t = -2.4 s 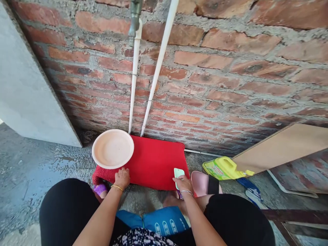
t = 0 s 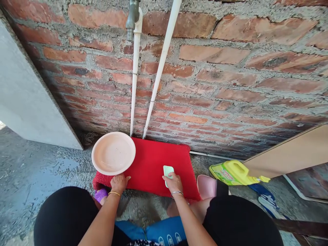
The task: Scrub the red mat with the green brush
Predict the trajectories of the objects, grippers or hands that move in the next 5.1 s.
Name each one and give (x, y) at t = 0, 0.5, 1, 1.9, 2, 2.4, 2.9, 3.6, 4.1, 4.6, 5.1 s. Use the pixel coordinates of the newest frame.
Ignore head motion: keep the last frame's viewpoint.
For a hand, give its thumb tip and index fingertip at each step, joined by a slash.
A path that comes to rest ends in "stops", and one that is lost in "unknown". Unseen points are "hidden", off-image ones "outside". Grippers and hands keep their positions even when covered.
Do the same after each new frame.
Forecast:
light green scrub brush: (169, 175) (158, 168) (140, 149) (150, 147) (143, 146) (171, 147) (164, 149) (193, 163) (202, 172) (195, 168) (178, 166)
left hand: (128, 177)/(122, 177) (139, 175)/(139, 166) (140, 170)/(137, 160) (140, 169)/(137, 161) (140, 169)/(137, 161) (140, 170)/(137, 161) (140, 170)/(137, 162) (140, 182)/(138, 168) (136, 196)/(136, 179) (133, 190)/(130, 175) (131, 195)/(129, 175)
right hand: (163, 175)/(165, 175) (154, 170)/(156, 169) (138, 154)/(140, 152) (147, 150)/(149, 148) (142, 150)/(143, 147) (169, 150)/(172, 148) (160, 153)/(163, 152) (184, 161)/(187, 161) (194, 170)/(196, 172) (190, 170)/(192, 170) (174, 169)/(177, 166)

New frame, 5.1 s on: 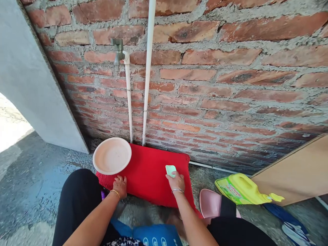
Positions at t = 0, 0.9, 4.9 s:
light green scrub brush: (171, 172) (190, 183) (163, 176)
left hand: (123, 195)/(125, 177) (126, 195)/(125, 178) (125, 184)/(125, 178)
right hand: (167, 175)/(171, 173) (184, 182)/(188, 185) (157, 176)/(161, 174)

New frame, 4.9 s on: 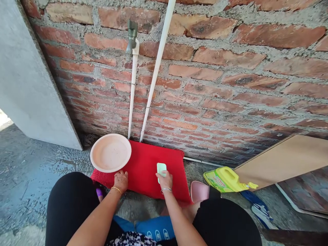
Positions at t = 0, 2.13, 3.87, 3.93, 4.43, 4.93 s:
light green scrub brush: (162, 172) (168, 169) hidden (149, 165) (172, 168) (177, 171)
right hand: (156, 171)/(160, 170) (163, 168)/(167, 169) unknown

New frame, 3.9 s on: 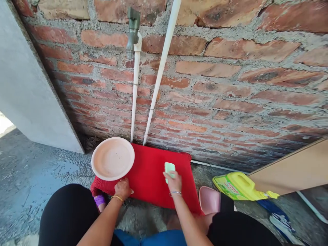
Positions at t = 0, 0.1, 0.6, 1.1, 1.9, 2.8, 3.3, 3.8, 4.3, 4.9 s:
light green scrub brush: hidden (154, 172) (179, 176) (185, 179) (171, 178) (161, 177) stops

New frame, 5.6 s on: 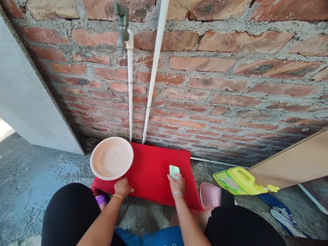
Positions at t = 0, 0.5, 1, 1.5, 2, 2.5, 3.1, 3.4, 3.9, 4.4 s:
light green scrub brush: (174, 173) (154, 173) (160, 173) (156, 174) (154, 175) (156, 173) (156, 179) (157, 181) (151, 180) (152, 179)
left hand: (131, 191)/(127, 182) (131, 191)/(127, 182) (131, 191)/(127, 182) (131, 191)/(127, 182) (131, 191)/(127, 182) (132, 189)/(129, 182) (152, 186)/(156, 185) (152, 189)/(154, 189) (146, 182)/(148, 186) (147, 185)/(149, 185)
right hand: (169, 173)/(173, 174) (153, 180)/(155, 176) (159, 171)/(159, 171) (158, 171)/(151, 171) (157, 173)/(149, 172) (157, 169)/(151, 170) (158, 173)/(153, 174) (158, 176)/(152, 173) (151, 174)/(147, 175) (153, 173)/(149, 174)

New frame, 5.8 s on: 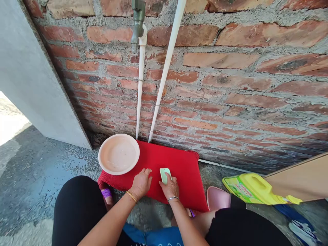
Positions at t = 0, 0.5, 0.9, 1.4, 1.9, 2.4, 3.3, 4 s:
light green scrub brush: (166, 176) (165, 176) (169, 177) (176, 178) (155, 175) (162, 173) (164, 178) (185, 181)
left hand: (149, 176)/(150, 171) (123, 161)/(124, 159) (121, 159)/(121, 159) (152, 157)/(153, 159) (144, 191)/(145, 175) (142, 188)/(139, 169) (143, 190)/(139, 169) unknown
right hand: (163, 180)/(167, 172) (162, 182)/(164, 173) (164, 182)/(167, 173) (169, 181)/(175, 175) (152, 182)/(154, 173) (157, 177)/(161, 170) (161, 184)/(162, 176) (180, 182)/(185, 179)

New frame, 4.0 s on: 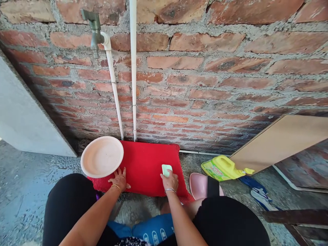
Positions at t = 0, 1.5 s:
light green scrub brush: (167, 172) (157, 175)
right hand: (163, 174)/(167, 170) (153, 180)/(155, 174)

